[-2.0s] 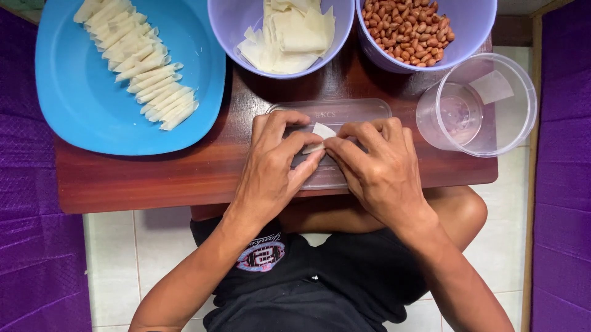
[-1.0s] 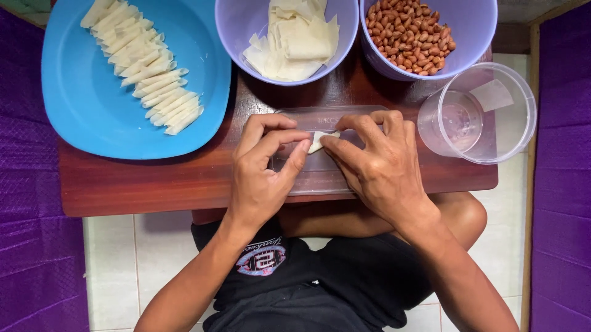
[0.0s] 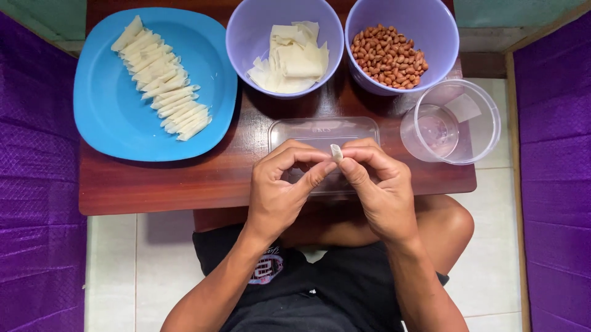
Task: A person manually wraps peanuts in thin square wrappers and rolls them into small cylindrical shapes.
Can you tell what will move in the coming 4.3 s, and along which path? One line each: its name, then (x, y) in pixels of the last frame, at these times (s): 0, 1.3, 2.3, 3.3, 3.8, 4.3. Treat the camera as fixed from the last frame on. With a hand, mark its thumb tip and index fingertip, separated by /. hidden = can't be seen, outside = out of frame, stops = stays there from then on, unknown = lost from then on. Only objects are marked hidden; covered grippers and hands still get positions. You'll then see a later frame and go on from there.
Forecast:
thin white pastry wrapper: (336, 153) (326, 173) (347, 154) (331, 170) (256, 150) (121, 90)
left hand: (336, 165)/(331, 159) (339, 189)/(318, 161) (348, 168)/(336, 164) (330, 179)/(321, 170) (238, 184)/(239, 179) (103, 101)/(99, 92)
right hand: (340, 159)/(332, 157) (337, 180)/(318, 180) (351, 163)/(333, 166) (331, 182)/(330, 177) (263, 165)/(259, 156) (143, 82)/(154, 88)

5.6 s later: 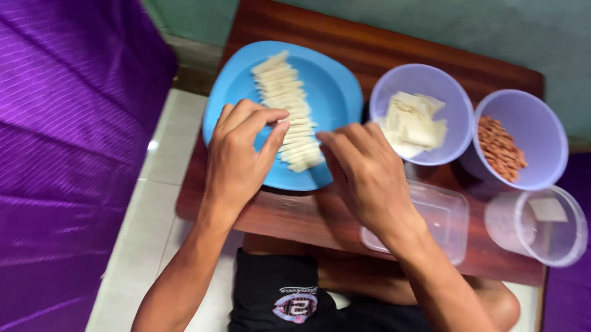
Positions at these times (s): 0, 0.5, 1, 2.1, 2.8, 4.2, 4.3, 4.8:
left hand: (288, 122)/(291, 116) (434, 164)/(437, 156) (435, 163)/(437, 148) (436, 138)/(452, 130) (437, 135)/(439, 134) (464, 223)/(463, 215) (476, 235)/(467, 219) (465, 224)/(462, 231)
right hand: (324, 144)/(318, 136) (428, 198)/(433, 191) (436, 205)/(439, 199) (439, 202)/(441, 196) (440, 204)/(442, 195) (487, 249)/(472, 237) (474, 244)/(468, 238) (460, 239)/(478, 216)

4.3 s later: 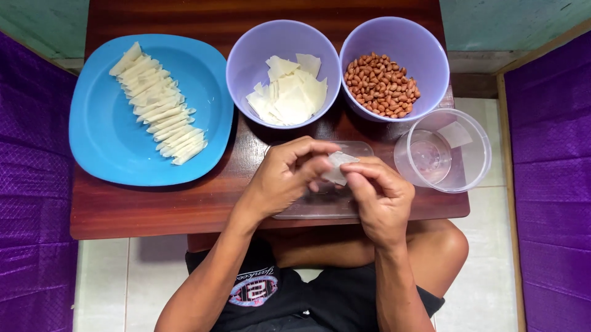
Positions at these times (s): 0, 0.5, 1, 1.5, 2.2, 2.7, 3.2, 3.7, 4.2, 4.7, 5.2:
thin white pastry wrapper: (338, 167) (334, 164) (336, 180) (331, 183) (328, 170) (331, 176) (331, 174) (325, 193) (325, 177) (315, 163) (316, 176)
left hand: (329, 164)/(338, 151) (331, 156)/(335, 164) (337, 169)/(328, 181) (333, 175)/(326, 188) (324, 162)/(322, 180) (325, 164)/(323, 178) (330, 168)/(323, 184) (326, 188)/(311, 208) (309, 166)/(308, 177) (301, 152)/(305, 161) (295, 116)/(293, 102)
right hand: (348, 173)/(342, 169) (341, 172)/(353, 144) (346, 168)/(351, 152) (347, 172)/(338, 159) (337, 169)/(335, 151) (341, 168)/(343, 149) (339, 169)/(342, 150) (336, 179)/(340, 155) (332, 172)/(324, 145) (322, 172)/(320, 168) (380, 127)/(385, 107)

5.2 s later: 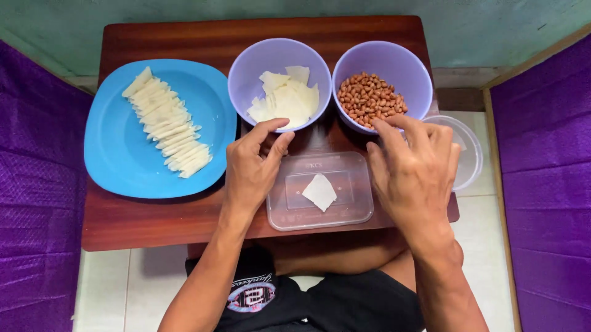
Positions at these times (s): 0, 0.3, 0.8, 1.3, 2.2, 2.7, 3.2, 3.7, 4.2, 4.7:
left hand: (292, 134)/(290, 121) (282, 131)/(273, 112) (299, 225)/(294, 198) (316, 182)/(315, 163) (337, 103)/(331, 97) (337, 105)/(332, 98) (336, 105)/(331, 98) (338, 103)/(333, 95) (314, 193)/(318, 183) (314, 207)/(312, 203)
right hand: (372, 143)/(375, 125) (369, 131)/(365, 133) (318, 201)/(315, 189) (372, 151)/(366, 134) (376, 84)/(369, 84) (394, 75)/(374, 79) (379, 85)/(378, 95) (379, 113)/(358, 110) (340, 207)/(330, 197) (325, 207)/(317, 198)

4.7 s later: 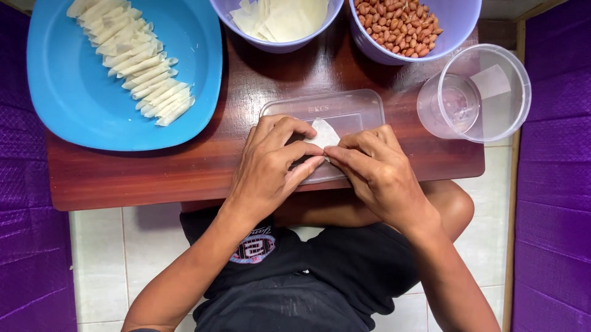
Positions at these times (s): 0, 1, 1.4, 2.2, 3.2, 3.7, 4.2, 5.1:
thin white pastry wrapper: (323, 136) (322, 139) (322, 140) (321, 137) (323, 136) (321, 136) (322, 136) (338, 134)
left hand: (321, 160)/(319, 154) (321, 161)/(319, 153) (313, 156)/(318, 140) (318, 158)/(317, 146) (320, 151)/(317, 145) (317, 151)/(317, 138) (318, 146)/(316, 136) (335, 151)/(330, 141)
right hand: (335, 159)/(326, 149) (333, 161)/(331, 150) (332, 160)/(326, 150) (330, 153)/(327, 143) (328, 149)/(326, 138) (330, 148)/(326, 136) (331, 144)/(328, 136) (339, 145)/(333, 138)

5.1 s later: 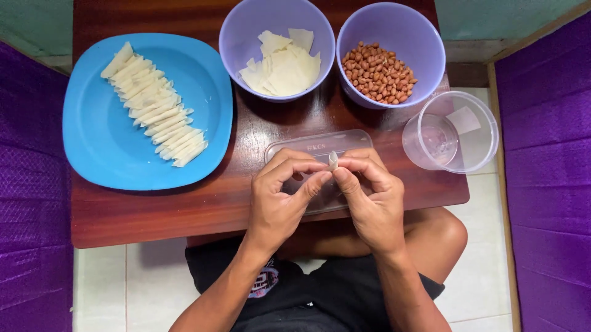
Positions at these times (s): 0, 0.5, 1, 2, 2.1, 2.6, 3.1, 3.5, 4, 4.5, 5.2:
thin white pastry wrapper: (333, 161) (331, 172) (326, 166) (339, 187) (340, 183) (362, 181) (358, 184) (347, 198) (361, 184) (363, 186) hidden
left hand: (332, 174)/(327, 166) (334, 181)/(320, 175) (337, 182)/(322, 175) (341, 187)/(342, 171) (350, 199)/(349, 183) (360, 193)/(356, 195) (363, 196)/(372, 189) (355, 184)/(357, 177) (355, 189)/(353, 184) (355, 190)/(351, 185) (350, 187)/(350, 177)
right hand: (335, 170)/(329, 164) (338, 181)/(323, 170) (332, 184)/(319, 168) (339, 195)/(328, 192) (340, 194)/(329, 195) (360, 188)/(350, 184) (358, 193)/(342, 193) (351, 198)/(339, 198) (357, 190)/(349, 183) (365, 192)/(351, 184) (345, 195)/(340, 189)

